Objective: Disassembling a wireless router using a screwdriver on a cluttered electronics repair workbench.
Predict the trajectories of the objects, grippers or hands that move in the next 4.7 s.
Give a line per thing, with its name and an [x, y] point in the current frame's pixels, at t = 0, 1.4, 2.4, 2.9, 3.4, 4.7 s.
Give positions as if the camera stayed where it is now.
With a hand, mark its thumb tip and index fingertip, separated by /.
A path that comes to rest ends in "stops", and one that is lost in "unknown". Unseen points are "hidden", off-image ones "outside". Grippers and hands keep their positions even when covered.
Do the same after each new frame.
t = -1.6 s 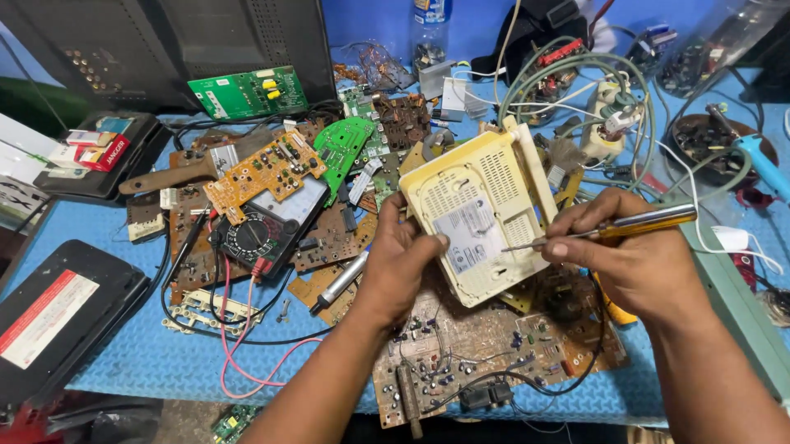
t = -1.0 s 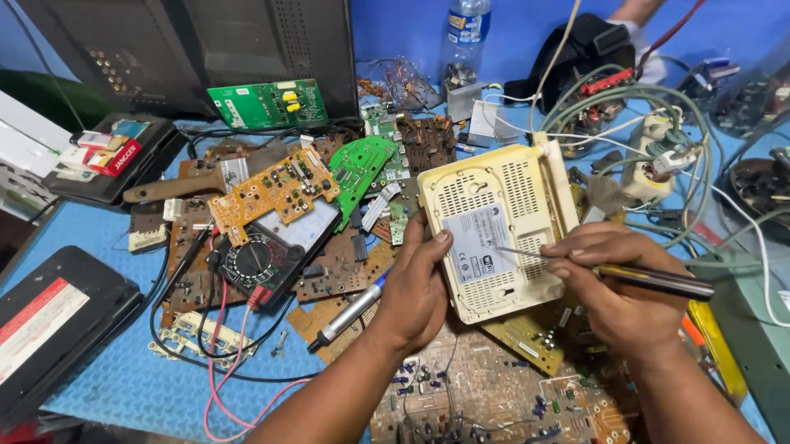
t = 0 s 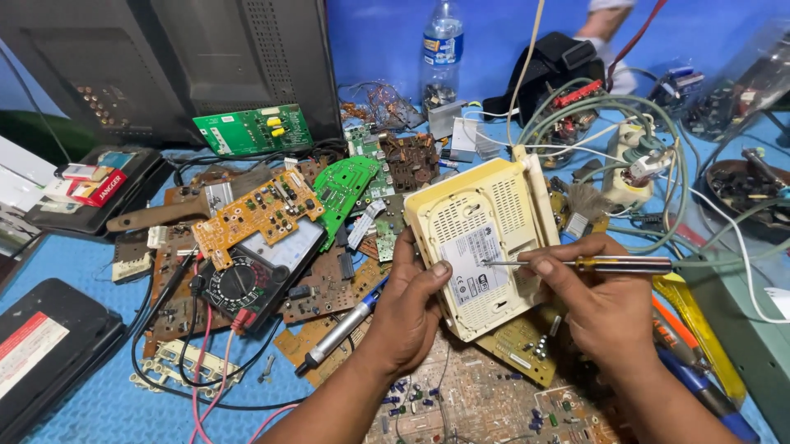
cream wireless router: [481, 244] [479, 239] [492, 250] [481, 245] [486, 248] [499, 271]
screwdriver with amber and black handle: [580, 264] [539, 289] [511, 306] [548, 300] [536, 308] [549, 296]
left hand: [445, 268]/[427, 220] [452, 269]/[442, 219] [462, 280]/[449, 219] [452, 271]/[443, 220] [468, 286]/[450, 220] [467, 278]/[464, 228]
right hand: [541, 263]/[555, 258] [500, 278]/[510, 270] [497, 303]/[487, 282] [507, 284]/[529, 283] [500, 286]/[514, 280] [518, 290]/[525, 266]

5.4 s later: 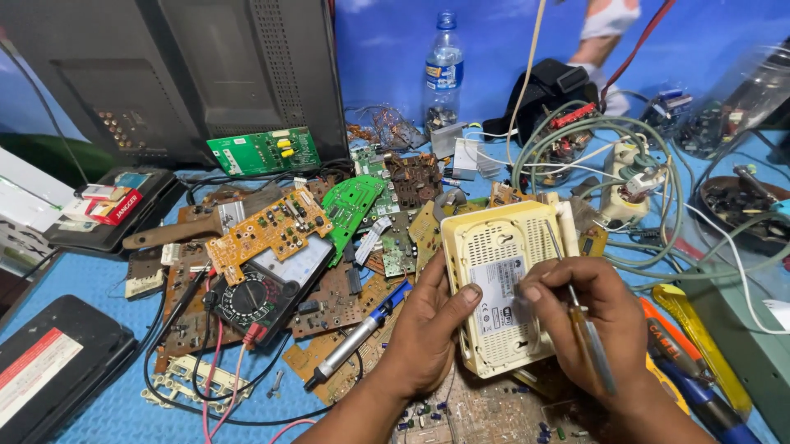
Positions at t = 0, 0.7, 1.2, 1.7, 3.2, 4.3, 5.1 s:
cream wireless router: [509, 286] [484, 276] [484, 273] [492, 259] [472, 241] [478, 243] [481, 245]
screwdriver with amber and black handle: [579, 311] [605, 302] [595, 314] [661, 321] [541, 347] [550, 364] [575, 358]
left hand: [476, 295]/[461, 240] [436, 283]/[391, 229] [463, 295]/[423, 237] [471, 300]/[438, 237] [469, 296]/[437, 255] [472, 303]/[443, 258] [471, 302]/[437, 248]
right hand: [530, 291]/[553, 284] [542, 292]/[561, 250] [542, 303]/[563, 263] [618, 276]/[617, 231] [505, 324]/[505, 309] [508, 334]/[505, 323] [525, 326]/[526, 313]

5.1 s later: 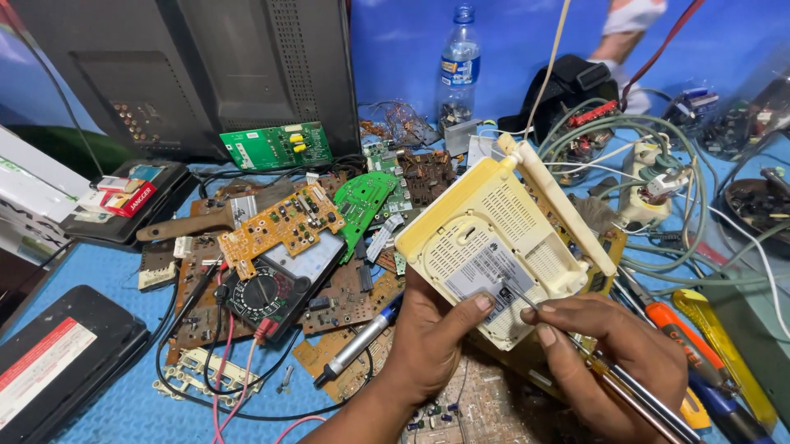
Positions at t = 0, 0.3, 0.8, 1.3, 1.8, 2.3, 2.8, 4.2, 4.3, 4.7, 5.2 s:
cream wireless router: [496, 244] [500, 247] [517, 265] [511, 264] [507, 259] [504, 249] [489, 235] [588, 269] [582, 265] [568, 277] [557, 283]
screwdriver with amber and black handle: [595, 361] [599, 362] [641, 318] [637, 318] [655, 328] [616, 358] [678, 340] [690, 319] [690, 317] [679, 318] [672, 319]
left hand: [486, 302]/[451, 247] [488, 306]/[456, 251] [502, 321]/[480, 260] [496, 313]/[469, 253] [493, 309]/[466, 250] [492, 307]/[460, 248] [491, 314]/[463, 259] [487, 321]/[459, 233] [497, 322]/[466, 242] [503, 319]/[475, 240] [513, 328]/[486, 262]
right hand: [543, 328]/[544, 314] [546, 327]/[546, 314] [583, 307]/[576, 309] [583, 307]/[572, 303] [598, 313]/[590, 305] [560, 333]/[558, 317] [626, 306]/[626, 288] [664, 274]/[628, 255] [614, 291]/[635, 265] [598, 304]/[606, 272] [588, 314]/[599, 272]

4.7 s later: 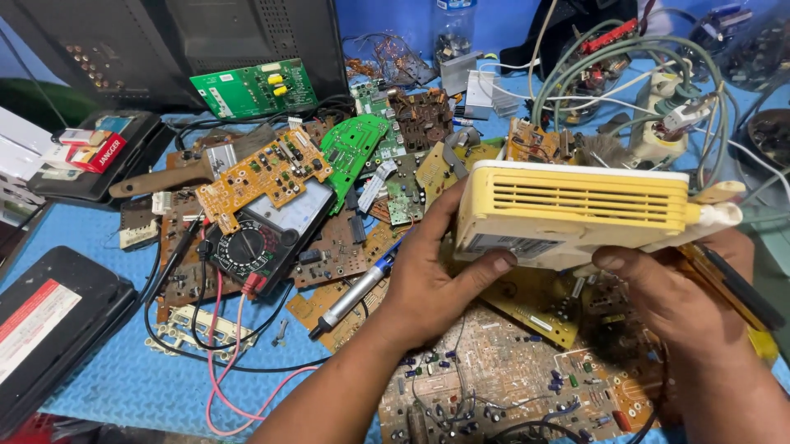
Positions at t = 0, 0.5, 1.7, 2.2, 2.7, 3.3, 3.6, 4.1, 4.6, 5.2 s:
cream wireless router: [578, 216] [565, 224] [526, 193] [519, 188] [519, 187] [544, 196] [529, 192] [525, 188] [516, 189] [514, 186]
screwdriver with amber and black handle: [697, 257] [690, 257] [633, 292] [615, 314] [599, 315] [639, 319] [640, 320] [605, 325] [567, 339] [589, 333]
left hand: [506, 263]/[476, 178] [516, 272]/[488, 204] [499, 246]/[465, 204] [495, 244]/[462, 203] [494, 243]/[460, 201] [502, 259]/[465, 200] [498, 251]/[459, 201] [496, 248]/[456, 214] stops
right hand: [608, 245]/[618, 211] [597, 256]/[611, 211] [567, 273]/[570, 254] [547, 289]/[544, 271] [548, 289]/[535, 274] [568, 284]/[555, 267] [573, 288]/[561, 271] [551, 292]/[534, 274] [535, 312]/[507, 293] [539, 305]/[519, 296]

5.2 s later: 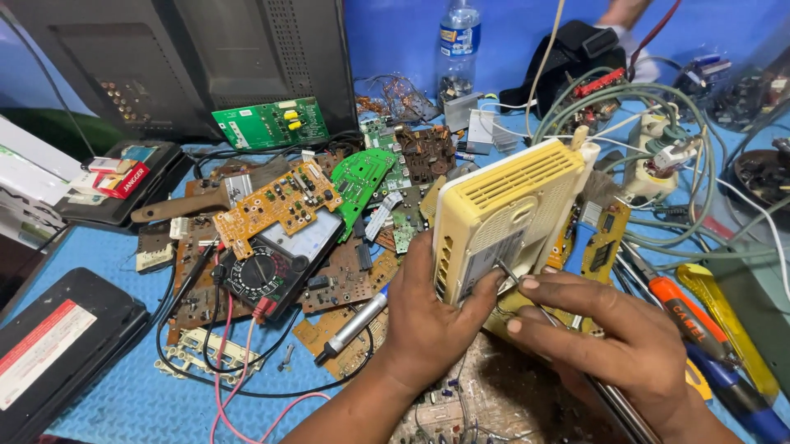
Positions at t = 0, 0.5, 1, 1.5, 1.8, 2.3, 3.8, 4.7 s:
cream wireless router: [509, 220] [499, 219] [488, 220] [515, 234] [495, 225] [491, 222] [482, 210] [538, 241]
screwdriver with amber and black handle: [580, 360] [635, 342] [665, 275] [629, 272] [704, 301] [590, 339] [660, 343] [675, 292]
left hand: [492, 278]/[452, 245] [486, 273]/[448, 239] [487, 272]/[443, 226] [503, 285]/[462, 231] [492, 273]/[455, 231] [487, 269]/[448, 237] [479, 264]/[442, 230] [521, 293]/[495, 253]
right hand: [533, 333]/[515, 324] [575, 315]/[561, 301] [607, 252]/[610, 216] [564, 267]/[565, 224] [656, 273]/[672, 218] [548, 317]/[538, 295] [610, 302]/[603, 283] [594, 293]/[623, 236]

